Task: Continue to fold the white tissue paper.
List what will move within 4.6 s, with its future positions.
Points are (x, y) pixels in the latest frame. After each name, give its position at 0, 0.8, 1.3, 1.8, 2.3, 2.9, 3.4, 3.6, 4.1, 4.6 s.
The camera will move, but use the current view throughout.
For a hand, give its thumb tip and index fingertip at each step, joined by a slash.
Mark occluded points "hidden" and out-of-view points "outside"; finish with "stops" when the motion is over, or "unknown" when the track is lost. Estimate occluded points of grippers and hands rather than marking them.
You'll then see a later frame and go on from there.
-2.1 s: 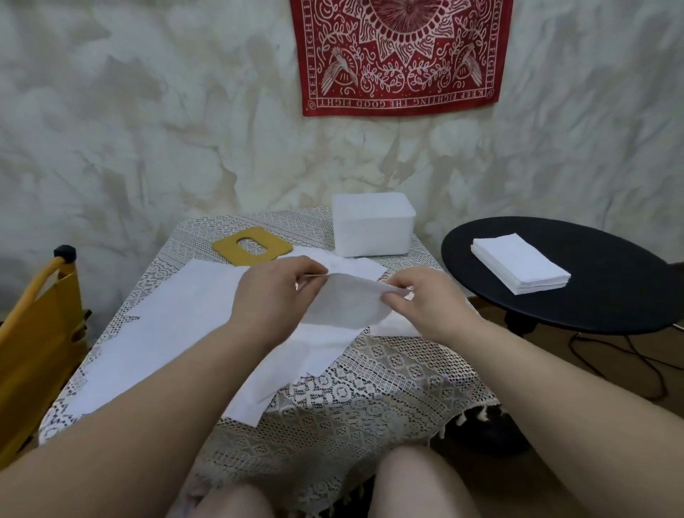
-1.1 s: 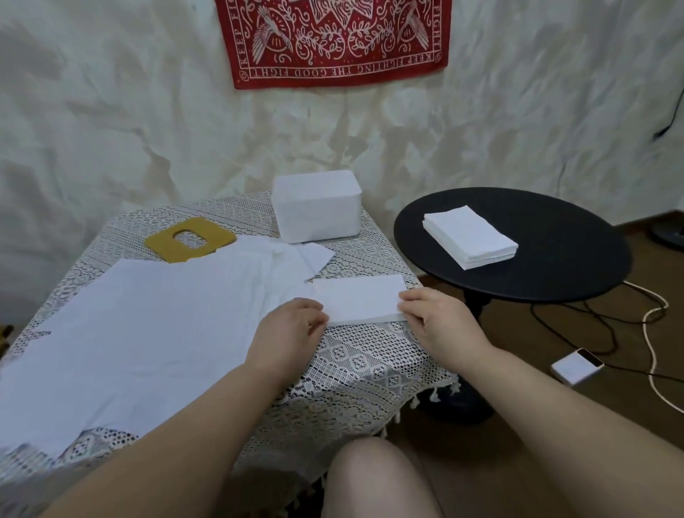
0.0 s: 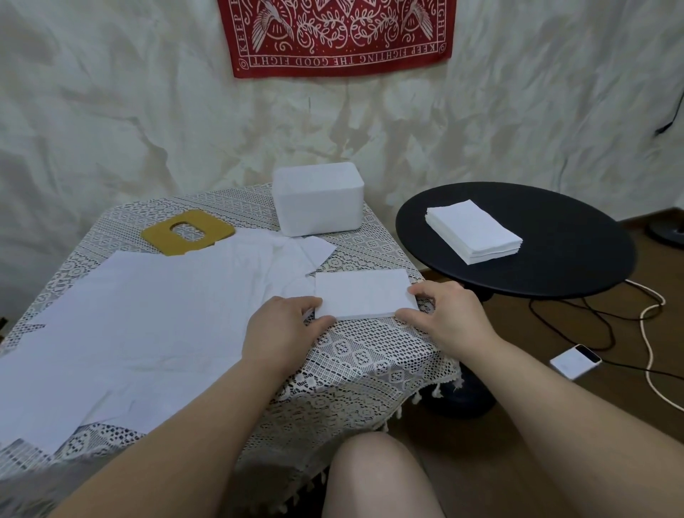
white tissue sheet: hidden hidden hidden hidden (266, 305) (244, 310) (230, 302) (252, 287) (281, 298) (331, 298)
left hand: (334, 310)/(318, 292) (322, 308)/(326, 292) (321, 307)/(326, 300) (321, 307)/(326, 302) (252, 344)/(235, 291) (220, 350)/(211, 328) (200, 340)/(198, 327) (206, 295)/(210, 292) (265, 259)/(264, 265) (302, 250)/(310, 248)
right hand: (396, 308)/(407, 282) (394, 310)/(403, 283) (360, 323)/(365, 282) (359, 325)/(365, 284) (293, 325)/(294, 286) (244, 336)/(226, 315) (266, 293)/(264, 293) (287, 277)/(292, 293) (280, 283)/(284, 257) (331, 278)/(330, 277)

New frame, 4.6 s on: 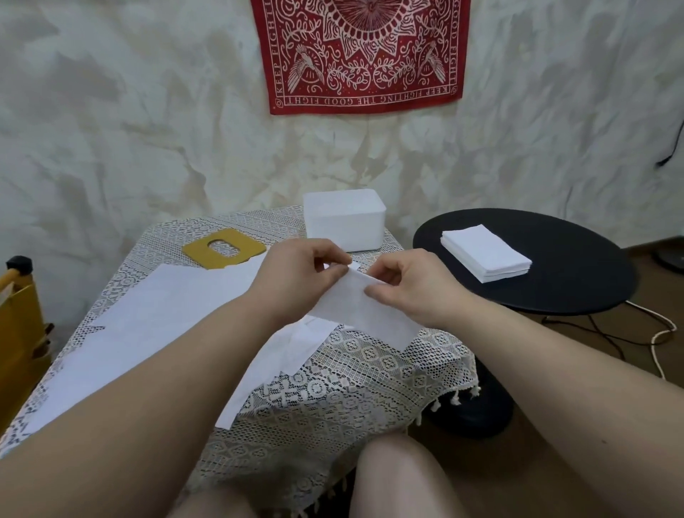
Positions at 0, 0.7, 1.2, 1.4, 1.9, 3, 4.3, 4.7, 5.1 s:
white tissue sheet: (366, 307) (389, 234) (386, 303) (388, 303) (388, 303) (392, 303) (386, 305) stops
white tissue sheet: hidden hidden hidden hidden hidden hidden hidden (276, 279) (272, 296)
left hand: (342, 264)/(349, 263) (345, 245)/(347, 245) (355, 327)/(352, 322) (361, 327)/(342, 301) (359, 323)/(341, 302) (359, 325)/(344, 309) (354, 321)/(361, 308) (318, 319)/(316, 291) (240, 308)/(236, 297)
right hand: (365, 289)/(365, 288) (430, 233)/(425, 233) (427, 321)/(421, 316) (416, 327)/(421, 301) (418, 322)/(428, 301) (422, 320)/(428, 306) (391, 340)/(398, 298) (349, 331)/(355, 290) (306, 339)/(311, 301)

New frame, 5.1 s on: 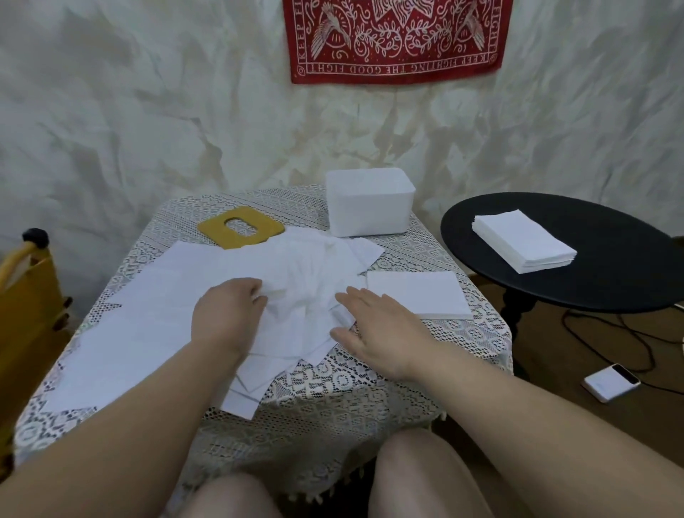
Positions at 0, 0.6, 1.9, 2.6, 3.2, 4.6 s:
white tissue sheet: (294, 280) (331, 323) (332, 325) (361, 300) (437, 244) (434, 293)
left hand: (260, 291)/(256, 278) (277, 331)/(295, 323) (313, 329)/(288, 306) (337, 274)/(336, 273) (377, 267)/(382, 263) (380, 309)/(368, 294)
right hand: (332, 327)/(336, 287) (395, 309)/(371, 285) (377, 312)/(361, 295) (397, 267)/(391, 266) (467, 266)/(461, 269) (452, 310)/(462, 300)

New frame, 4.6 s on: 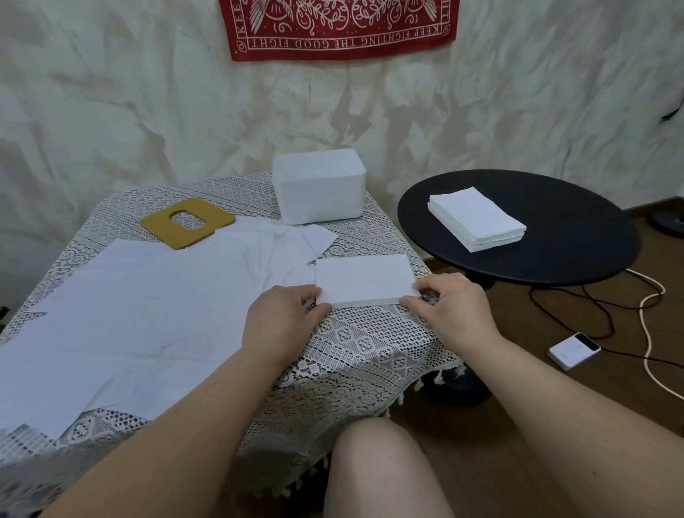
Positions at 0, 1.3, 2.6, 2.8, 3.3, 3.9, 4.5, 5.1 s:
white tissue sheet: hidden hidden (252, 312) (246, 289) (267, 300) (243, 275) (363, 274) (364, 278)
left hand: (327, 298)/(317, 283) (338, 303)/(343, 281) (237, 330)/(247, 326) (200, 282)/(184, 235) (240, 323)/(243, 302) (193, 268)/(198, 264) (325, 289)/(330, 283) (333, 296)/(317, 277)
right hand: (400, 294)/(411, 283) (368, 314)/(375, 272) (277, 312)/(271, 305) (299, 268)/(306, 248) (285, 328)/(291, 308) (287, 264)/(282, 261) (410, 289)/(404, 282) (409, 300)/(404, 289)

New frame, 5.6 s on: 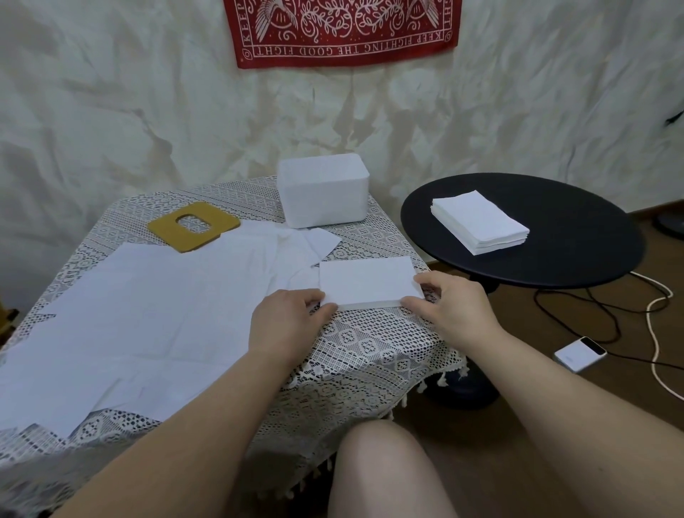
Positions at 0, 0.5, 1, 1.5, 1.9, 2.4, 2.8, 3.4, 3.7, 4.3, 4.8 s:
white tissue sheet: hidden hidden hidden hidden hidden (249, 301) (249, 301) (241, 309) (249, 292) (298, 302) (326, 296)
left hand: (332, 298)/(322, 293) (332, 299)/(321, 285) (337, 299)/(346, 278) (341, 304)/(348, 283) (340, 307)/(342, 274) (240, 354)/(232, 307) (234, 373)/(229, 326) (214, 353)/(221, 353) (194, 315)/(204, 309) (274, 252)/(263, 198) (294, 255)/(295, 257)
right hand: (402, 297)/(416, 272) (406, 297)/(414, 280) (371, 306)/(375, 265) (371, 314)/(381, 271) (367, 314)/(378, 268) (275, 347)/(280, 295) (257, 356)/(263, 312) (245, 330)/(240, 318) (273, 275)/(275, 283) (299, 276)/(302, 254) (332, 270)/(331, 272)

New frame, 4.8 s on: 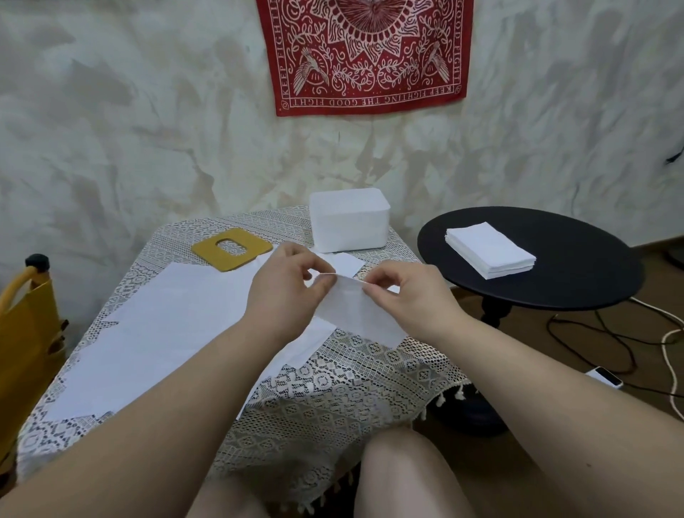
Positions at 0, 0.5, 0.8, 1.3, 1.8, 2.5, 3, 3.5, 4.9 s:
white tissue sheet: (358, 309) (388, 287) (395, 245) (391, 298) (392, 298) (391, 298) (390, 298) (379, 299) (379, 299)
left hand: (334, 273)/(335, 274) (343, 262)/(347, 265) (353, 260)/(358, 260) (356, 320)/(357, 311) (364, 316)/(349, 301) (360, 316)/(350, 310) (356, 311)/(353, 297) (353, 306)/(351, 297) (283, 250)/(275, 236)
right hand: (364, 286)/(363, 288) (427, 265)/(423, 264) (439, 260)/(435, 257) (428, 319)/(424, 316) (425, 315)/(433, 294) (424, 313)/(431, 297) (417, 303)/(422, 285) (389, 301)/(390, 284) (344, 229)/(342, 231)

